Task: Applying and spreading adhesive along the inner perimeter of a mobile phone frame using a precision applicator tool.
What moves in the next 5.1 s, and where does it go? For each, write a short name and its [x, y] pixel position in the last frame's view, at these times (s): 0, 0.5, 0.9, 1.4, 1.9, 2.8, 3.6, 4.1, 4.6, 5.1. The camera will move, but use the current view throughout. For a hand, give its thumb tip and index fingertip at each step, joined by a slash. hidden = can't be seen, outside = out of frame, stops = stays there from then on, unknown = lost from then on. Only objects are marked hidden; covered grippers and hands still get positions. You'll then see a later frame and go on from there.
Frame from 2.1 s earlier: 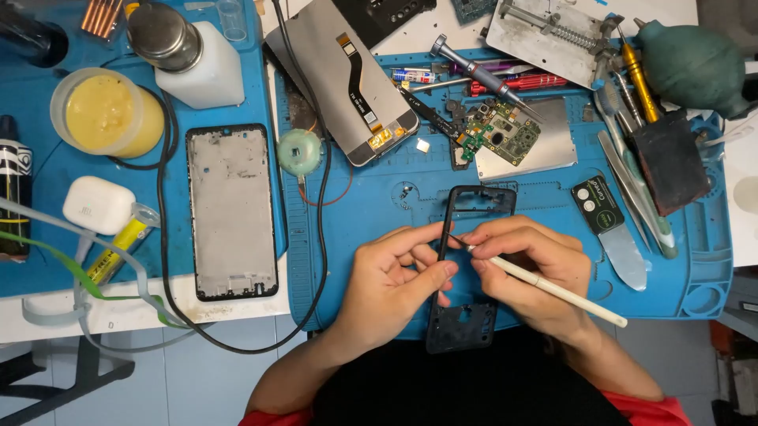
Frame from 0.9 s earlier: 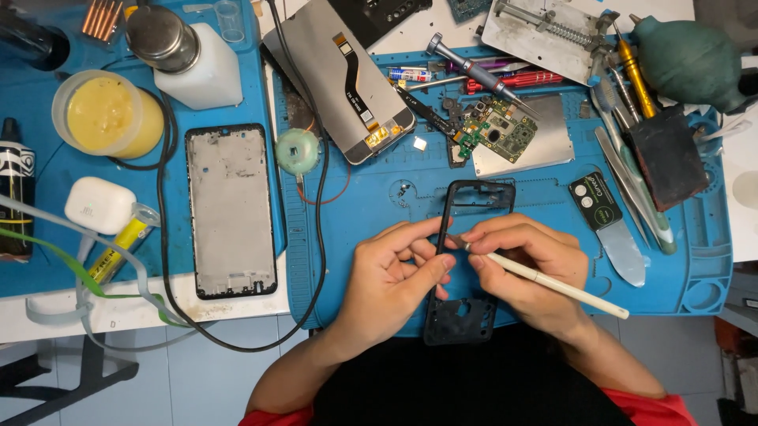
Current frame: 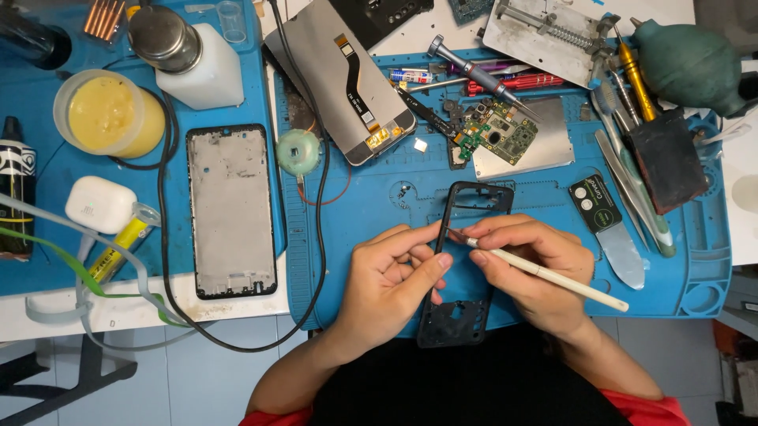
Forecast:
black plastic phone frame: [465, 264] [463, 266] [467, 260] [459, 264] [450, 271] [496, 234] [481, 190] stops
white-handled precision knife: [540, 271] [542, 263] [573, 272] [566, 242] [561, 248] [618, 225] [527, 274] [517, 275] [514, 277] [503, 285]
left hand: [448, 261]/[445, 225] [445, 258]/[446, 225] [439, 250]/[442, 227] [434, 250]/[431, 211] [425, 243]/[423, 246] [428, 260]/[420, 201] [427, 260]/[425, 204] [430, 259]/[431, 208] stops
right hand: [469, 251]/[480, 245] [474, 253]/[486, 244] [545, 282]/[544, 234] [503, 227]/[525, 214] [494, 237]/[517, 227] [559, 200]/[604, 188] [499, 263]/[489, 232] [465, 253]/[464, 243] [455, 253]/[460, 246] [446, 258]/[448, 252]

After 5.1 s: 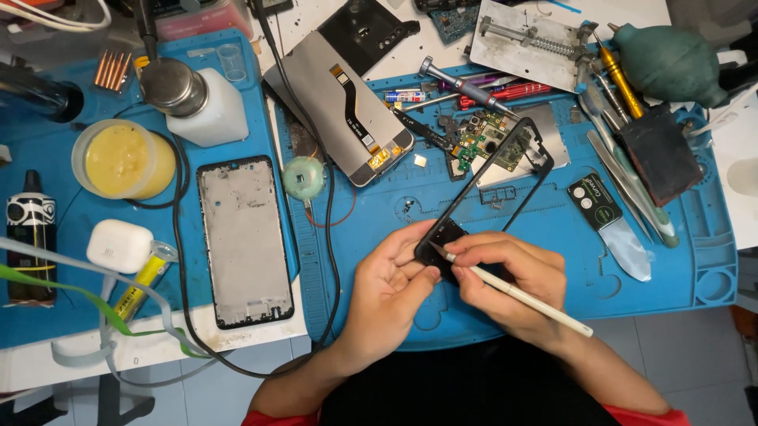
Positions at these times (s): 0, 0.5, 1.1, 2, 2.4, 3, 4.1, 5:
black plastic phone frame: [486, 199] [487, 199] [487, 199] [487, 196] [486, 195] [488, 195] [497, 203] [497, 228]
white-handled precision knife: [513, 291] [519, 285] [515, 286] [516, 289] [511, 293] [511, 303] [537, 273] [547, 252]
left hand: [439, 269]/[437, 223] [440, 268]/[439, 221] [440, 269]/[439, 222] [443, 269]/[440, 219] [442, 268]/[441, 218] [443, 271]/[441, 220] [446, 278]/[451, 228] [439, 278]/[454, 230]
right hand: [455, 269]/[456, 264] [464, 255]/[470, 252] [459, 257]/[466, 254] [458, 261]/[465, 257] [455, 262]/[462, 258] [451, 270]/[457, 266] [469, 264]/[471, 260] [491, 248]/[526, 220]

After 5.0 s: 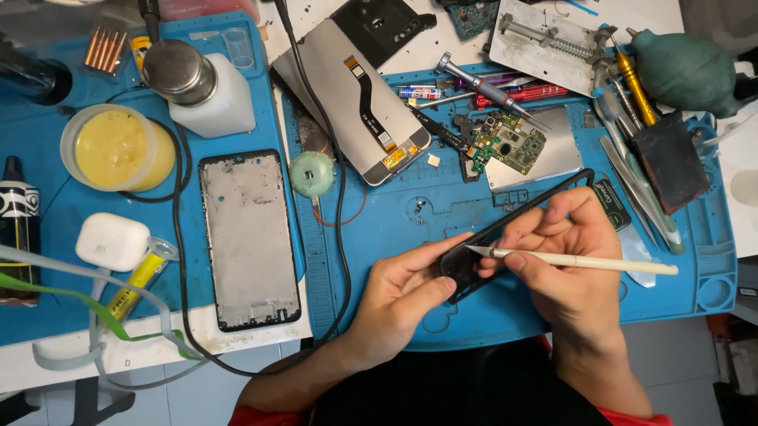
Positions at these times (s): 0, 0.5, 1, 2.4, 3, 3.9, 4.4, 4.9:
black plastic phone frame: [518, 234] [518, 238] [518, 239] [513, 234] [508, 221] [510, 205] stops
white-handled precision knife: [571, 260] [563, 263] [563, 265] [549, 285] [533, 299] [534, 302] stops
left hand: [456, 284]/[470, 234] [454, 281]/[472, 235] [457, 278]/[472, 234] [452, 275]/[467, 231] [455, 275]/[461, 225] stops
right hand: [512, 255]/[549, 227] [498, 263]/[543, 234] [499, 261]/[541, 235] [484, 271]/[496, 263] [472, 276]/[485, 270] stops

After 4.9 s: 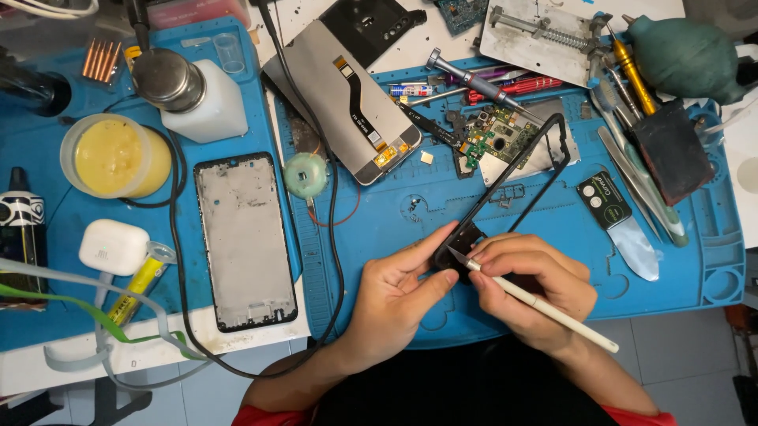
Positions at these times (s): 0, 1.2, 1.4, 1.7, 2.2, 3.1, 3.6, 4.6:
black plastic phone frame: [502, 195] [502, 193] [502, 193] [500, 198] [504, 174] [527, 179] [522, 181] [551, 190]
white-handled precision knife: [533, 301] [535, 302] [536, 302] [545, 297] [599, 269] [609, 265] [600, 256] [608, 260]
left hand: [454, 275]/[453, 223] [457, 278]/[454, 222] [458, 278]/[454, 221] [456, 278]/[450, 223] [425, 257]/[421, 221] [432, 263]/[431, 259] [409, 252]/[424, 249] [444, 273]/[438, 261]
right hand: [470, 275]/[484, 268] [473, 277]/[486, 272] [475, 277]/[488, 272] [488, 272]/[501, 269] [547, 268]/[588, 250] [533, 247]/[605, 259] [532, 251]/[587, 244] [540, 252]/[594, 248]

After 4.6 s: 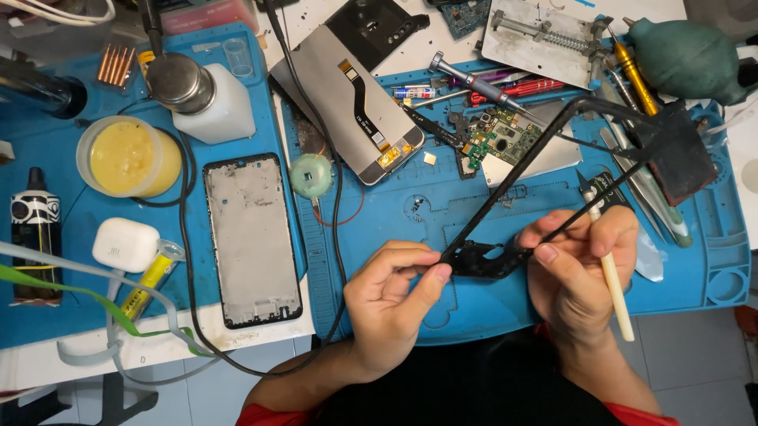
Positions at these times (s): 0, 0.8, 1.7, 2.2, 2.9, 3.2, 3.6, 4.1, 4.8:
black plastic phone frame: [550, 189] [545, 178] [511, 187] [465, 213] [406, 194] [406, 191] [409, 192] stops
white-handled precision knife: [608, 258] [611, 257] [592, 263] [564, 275] [534, 250] [492, 254] hidden hidden hidden
left hand: [444, 271]/[439, 259] [413, 268]/[427, 269] [459, 283]/[451, 234] [467, 292]/[469, 242] [446, 270]/[438, 219] [445, 265]/[438, 216] stops
right hand: [541, 251]/[594, 247] [548, 242]/[596, 240] [523, 258]/[574, 253] [514, 261]/[533, 262] [542, 251]/[532, 229] [492, 264]/[488, 241] [469, 263]/[468, 235] stops

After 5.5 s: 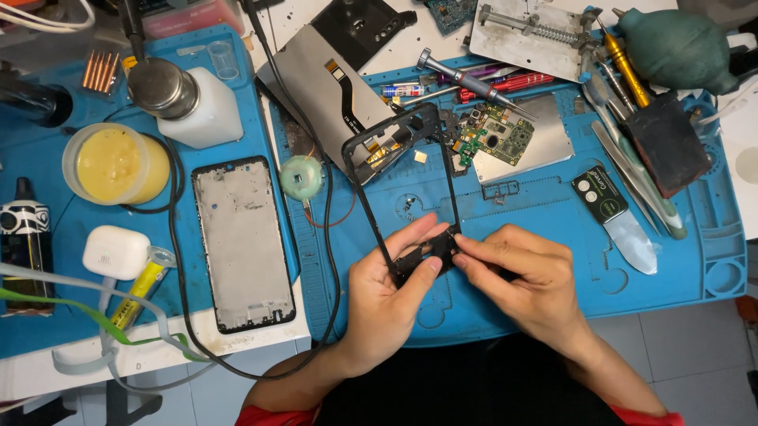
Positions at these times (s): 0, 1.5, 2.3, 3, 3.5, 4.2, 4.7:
right hand: [458, 263]/[458, 238] [461, 261]/[460, 238] [460, 263]/[460, 241] [458, 260]/[458, 239] [458, 257]/[458, 238] [459, 258]/[458, 241] [454, 277]/[448, 253]

